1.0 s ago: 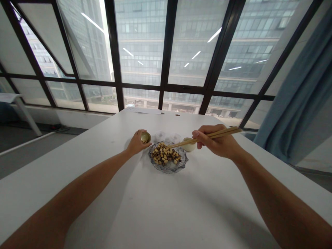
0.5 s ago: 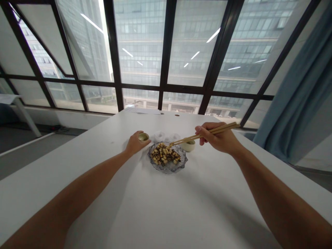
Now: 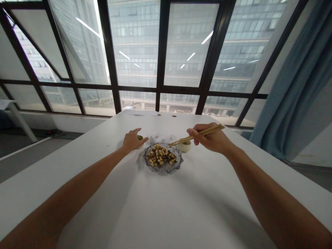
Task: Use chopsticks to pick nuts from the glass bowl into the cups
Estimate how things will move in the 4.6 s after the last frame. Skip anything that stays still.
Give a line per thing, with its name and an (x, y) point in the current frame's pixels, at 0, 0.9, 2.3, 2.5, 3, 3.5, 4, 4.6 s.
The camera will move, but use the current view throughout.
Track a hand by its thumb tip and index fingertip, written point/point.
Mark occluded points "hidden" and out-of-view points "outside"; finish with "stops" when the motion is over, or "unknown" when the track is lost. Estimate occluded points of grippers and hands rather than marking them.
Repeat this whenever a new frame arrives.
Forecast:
wooden chopsticks: (197, 136) (199, 135) (202, 128) (206, 132) (192, 137) (195, 136) (191, 137) (189, 138)
glass bowl of nuts: (163, 158) (163, 158) (163, 158) (163, 158) (163, 158) (163, 158) (163, 158) (150, 169)
left hand: (147, 138)/(141, 129) (157, 140)/(160, 128) (173, 142)/(172, 130) (170, 139)/(168, 130) (146, 139)/(145, 133) (144, 139)/(138, 132) (146, 138)/(143, 132) (147, 152)/(151, 150)
right hand: (187, 129)/(195, 142) (188, 129)/(197, 141) (195, 121)/(197, 132) (194, 122)/(196, 137) (181, 131)/(187, 142) (181, 132)/(187, 142) (182, 129)/(188, 140) (181, 132)/(187, 141)

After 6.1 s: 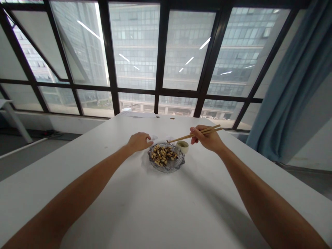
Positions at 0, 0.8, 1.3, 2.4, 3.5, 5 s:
wooden chopsticks: (195, 135) (189, 145) (179, 148) (188, 145) (192, 132) (184, 142)
left hand: (152, 143)/(150, 141) (143, 151)/(142, 139) (143, 145)/(138, 137) (150, 149)/(150, 136) (157, 139)/(157, 127) (145, 140)/(144, 134)
right hand: (190, 127)/(192, 137) (182, 138)/(188, 147) (173, 142)/(180, 150) (183, 137)/(188, 146) (190, 125)/(190, 135) (178, 135)/(181, 146)

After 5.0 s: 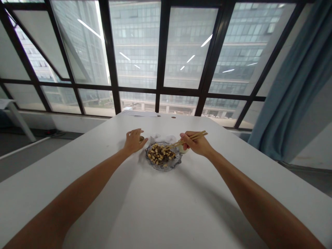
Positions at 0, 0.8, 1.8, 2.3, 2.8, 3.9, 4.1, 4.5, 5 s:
wooden chopsticks: (185, 140) (190, 136) (196, 133) (201, 130) (199, 129) (191, 145) (190, 150) (190, 155) (193, 153)
left hand: (146, 139)/(145, 133) (146, 145)/(142, 133) (146, 143)/(139, 133) (172, 142)/(168, 131) (170, 141)/(174, 128) (145, 139)/(141, 132) (146, 142)/(139, 133) stops
right hand: (180, 134)/(183, 144) (182, 131)/(187, 141) (189, 125)/(193, 138) (196, 122)/(198, 136) (197, 122)/(200, 135) (185, 140)/(186, 149) (188, 145)/(188, 154) (187, 150)/(186, 159) (194, 146)/(190, 153)

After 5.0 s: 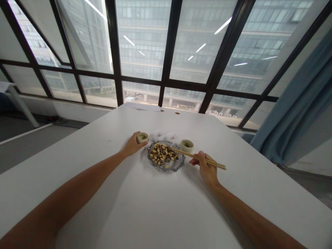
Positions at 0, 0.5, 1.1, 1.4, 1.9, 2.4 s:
wooden chopsticks: (197, 158) (193, 163) (194, 168) (193, 167) (189, 163) (193, 158)
right hand: (199, 152)/(193, 157) (195, 157)/(189, 162) (191, 162)/(187, 168) (194, 157)/(187, 164) (187, 156)/(184, 165) (199, 150)/(192, 157)

